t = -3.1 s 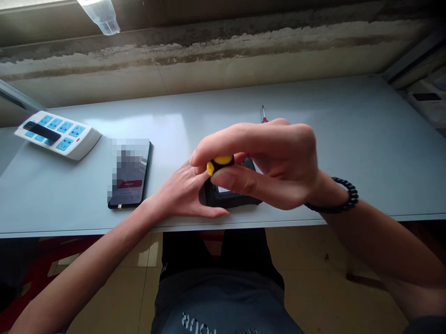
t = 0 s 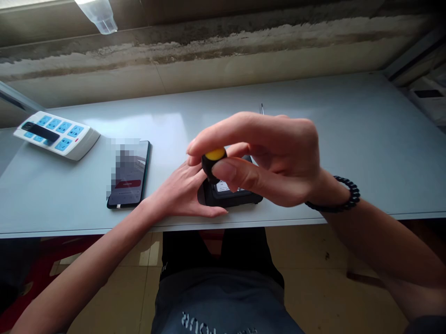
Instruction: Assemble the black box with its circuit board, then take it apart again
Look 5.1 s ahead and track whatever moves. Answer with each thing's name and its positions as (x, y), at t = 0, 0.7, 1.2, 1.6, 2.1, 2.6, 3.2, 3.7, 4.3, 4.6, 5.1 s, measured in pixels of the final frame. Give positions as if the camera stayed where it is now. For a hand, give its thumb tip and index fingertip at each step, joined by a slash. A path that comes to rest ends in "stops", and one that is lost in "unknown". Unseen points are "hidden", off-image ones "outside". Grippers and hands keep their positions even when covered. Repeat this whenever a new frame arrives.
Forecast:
black and yellow screwdriver: (215, 164) (213, 166) (223, 158) (220, 161) (216, 167) (224, 159) (253, 136) (268, 104) (274, 79) (278, 90) (292, 100)
left hand: (224, 209)/(230, 163) (224, 207)/(230, 167) (226, 209)/(225, 161) (225, 208)/(227, 161) (225, 209)/(229, 168) (227, 209)/(231, 161) (225, 212)/(222, 157) (224, 222)/(223, 156) (205, 175)/(213, 156) (203, 174)/(212, 159) (223, 214)/(227, 156)
right hand: (216, 169)/(189, 161) (213, 170)/(190, 175) (207, 183)/(189, 165) (187, 183)/(174, 147) (207, 183)/(192, 177) (201, 192)/(197, 167) (246, 69)/(251, 103) (264, 68)/(273, 90) (285, 65)/(293, 85) (281, 84)/(271, 95) (279, 92)/(289, 103)

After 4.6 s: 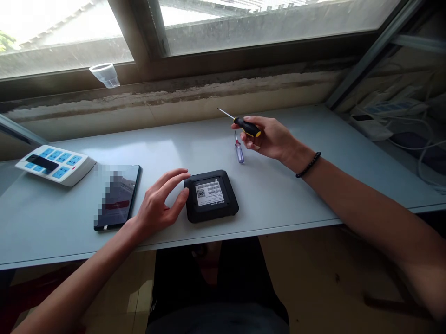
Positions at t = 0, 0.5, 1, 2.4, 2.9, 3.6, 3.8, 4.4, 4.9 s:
black and yellow screwdriver: (240, 123) (254, 130) (252, 148) stops
left hand: (186, 191)/(192, 178) (206, 228)/(206, 175) (206, 221)/(206, 176) (203, 221)/(201, 172) (181, 189)/(187, 175) (124, 214)/(59, 202) (137, 219)/(75, 211) (125, 214)/(69, 207) (122, 207)/(67, 204)
right hand: (244, 119)/(237, 126) (244, 123)/(254, 131) (245, 146)/(260, 151) (243, 146)/(257, 154) (240, 141)/(255, 153) (239, 135)/(257, 152) stops

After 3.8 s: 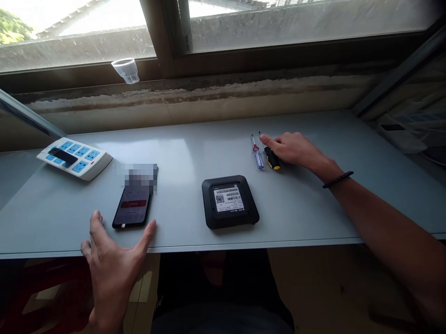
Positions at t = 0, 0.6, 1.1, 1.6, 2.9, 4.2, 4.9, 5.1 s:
black smartphone: (136, 196) (134, 195) (127, 191) (131, 188) stops
left hand: (153, 219)/(94, 207) (142, 213)/(88, 203) (139, 206)/(86, 199) (152, 193)/(151, 173) (233, 204)/(231, 166) (217, 227)/(221, 168) (218, 229)/(220, 171) (222, 231)/(220, 174)
right hand: (260, 137)/(278, 156) (260, 136)/(278, 156) (259, 137)/(276, 156) (263, 138)/(276, 157) (258, 141)/(274, 157) (265, 141)/(278, 150) (263, 148)/(281, 159) (261, 151)/(282, 161)

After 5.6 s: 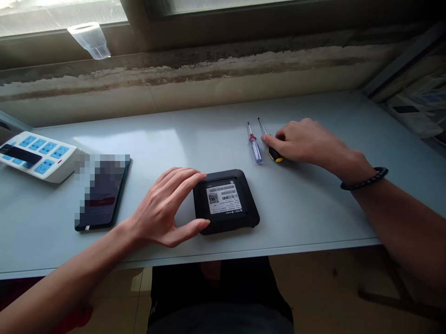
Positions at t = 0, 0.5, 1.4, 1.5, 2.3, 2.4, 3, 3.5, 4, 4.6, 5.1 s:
left hand: (206, 219)/(207, 178) (192, 190)/(198, 189) (180, 181)/(172, 202) (180, 181)/(170, 204) (178, 181)/(165, 205) stops
right hand: (263, 140)/(285, 154) (273, 130)/(283, 145) (270, 142)/(278, 134) (274, 133)/(280, 135) (284, 124)/(283, 137) (286, 126)/(283, 138) (266, 138)/(289, 151) (265, 145)/(291, 155) (265, 144)/(290, 155) (272, 136)/(291, 147) unknown

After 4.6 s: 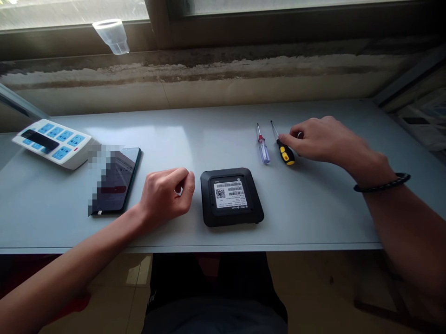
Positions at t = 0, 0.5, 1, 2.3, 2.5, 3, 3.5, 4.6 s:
black and yellow screwdriver: (283, 148) (283, 148) (283, 148) (284, 126) (277, 117) (314, 103) (333, 137) (306, 162)
left hand: (190, 174)/(176, 196) (189, 174)/(176, 196) (191, 176)/(177, 196) (191, 175)/(177, 196) (190, 174)/(181, 195) (193, 177)/(197, 179) (199, 182)/(203, 181) (199, 182)/(206, 179)

